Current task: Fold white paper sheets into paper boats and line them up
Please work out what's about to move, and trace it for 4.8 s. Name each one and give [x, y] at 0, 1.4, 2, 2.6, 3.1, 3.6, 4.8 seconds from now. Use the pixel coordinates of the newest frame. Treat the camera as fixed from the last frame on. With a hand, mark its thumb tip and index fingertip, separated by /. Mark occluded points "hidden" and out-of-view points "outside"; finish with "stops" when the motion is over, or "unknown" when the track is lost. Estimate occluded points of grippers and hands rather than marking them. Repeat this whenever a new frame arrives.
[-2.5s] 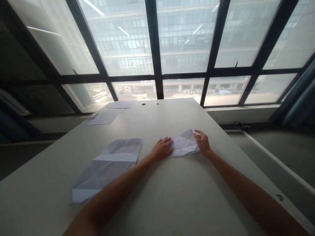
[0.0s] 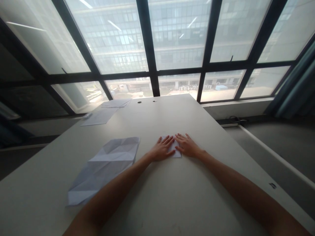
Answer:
left hand: [175, 151]/[176, 139] [176, 152]/[176, 139] [172, 145]/[171, 136] [170, 144]/[171, 134] [168, 136]/[168, 129] [172, 146]/[174, 141] [175, 149]/[175, 139]
right hand: [176, 147]/[174, 136] [177, 153]/[173, 138] [177, 150]/[173, 139] [176, 151]/[173, 146] [174, 141]/[178, 148] [182, 139]/[182, 136] [175, 146]/[176, 137]

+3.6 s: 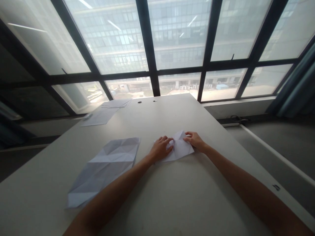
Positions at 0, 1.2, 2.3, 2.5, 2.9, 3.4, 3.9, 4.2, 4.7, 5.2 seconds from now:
right hand: [183, 139]/[182, 137] [176, 147]/[176, 137] [183, 141]/[185, 134] [184, 141]/[183, 132] [182, 140]/[178, 131] [177, 146]/[174, 147] [177, 148]/[173, 138] [181, 145]/[175, 137] [180, 143]/[178, 142] [178, 145]/[177, 147]

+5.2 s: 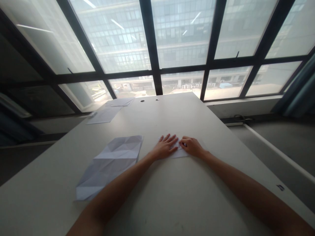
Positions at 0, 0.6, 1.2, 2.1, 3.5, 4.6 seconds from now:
right hand: [180, 144]/[179, 145] [181, 143]/[178, 140] [183, 141]/[180, 137] [181, 144]/[176, 141] [180, 144]/[176, 141] [180, 144]/[179, 144]

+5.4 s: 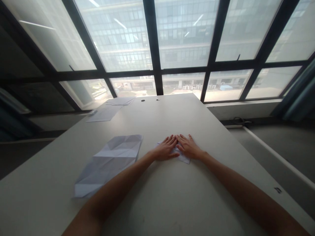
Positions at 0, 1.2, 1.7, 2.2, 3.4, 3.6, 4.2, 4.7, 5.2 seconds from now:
small folded white paper sheet: [178, 149] [182, 145] [182, 146] [181, 145] [179, 143] stops
left hand: [179, 155]/[179, 139] [180, 156]/[184, 146] [180, 155]/[183, 147] [179, 152]/[182, 148] [177, 146]/[177, 146] [176, 145]/[175, 145] [169, 141]/[170, 139] [169, 141]/[169, 140] [171, 142]/[169, 139]
right hand: [177, 146]/[175, 136] [186, 141]/[182, 140] [184, 142]/[182, 141] [184, 142]/[181, 141] [183, 147]/[183, 147] [185, 144]/[184, 146] [186, 142]/[186, 141] stops

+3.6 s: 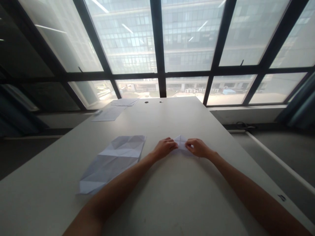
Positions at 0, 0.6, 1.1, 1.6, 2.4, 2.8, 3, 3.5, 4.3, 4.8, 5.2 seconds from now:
small folded white paper sheet: [181, 146] [180, 146] [180, 146] [180, 144] [180, 141] stops
left hand: [178, 147]/[177, 147] [171, 143]/[172, 141] [171, 143]/[171, 142] [173, 144]/[171, 141] [171, 141]/[172, 141] [169, 140]/[170, 140] [169, 141]/[171, 137] [180, 152]/[181, 142] [179, 149]/[177, 139] [178, 147]/[176, 139] [175, 143]/[175, 137]
right hand: [187, 146]/[186, 148] [188, 144]/[188, 143] [187, 146]/[189, 143] [188, 144]/[189, 144] [189, 141]/[188, 142] [189, 140]/[187, 137] [189, 140]/[188, 138] [185, 142]/[183, 141] [184, 146]/[187, 139] [184, 146]/[186, 141] [184, 143]/[184, 142]

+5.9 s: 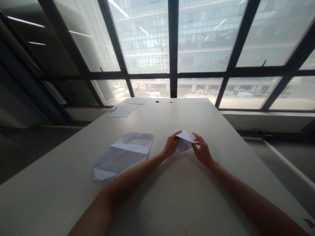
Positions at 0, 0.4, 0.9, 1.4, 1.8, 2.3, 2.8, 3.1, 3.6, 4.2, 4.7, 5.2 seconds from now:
small folded white paper sheet: [185, 141] [186, 141] [184, 141] [178, 141] [179, 143] [179, 143] [180, 143] [180, 143] [178, 139] [185, 134] [183, 134] [181, 136]
left hand: [180, 135]/[182, 131] [181, 139]/[183, 131] [180, 136]/[181, 131] [175, 136]/[178, 134] [177, 136]/[182, 136] [177, 137]/[182, 137] [177, 137]/[182, 139] [177, 138]/[182, 138] [174, 135]/[179, 132] [180, 138]/[180, 132] [182, 143]/[183, 136] [182, 141]/[181, 142]
right hand: [193, 142]/[192, 133] [197, 141]/[191, 135] [193, 142]/[189, 137] [180, 143]/[179, 135] [181, 143]/[182, 143] [181, 146]/[179, 148] [178, 149]/[180, 152] [178, 146]/[177, 144] [178, 147]/[176, 145] [186, 140]/[185, 142] [185, 140]/[183, 140] [185, 139]/[185, 142]

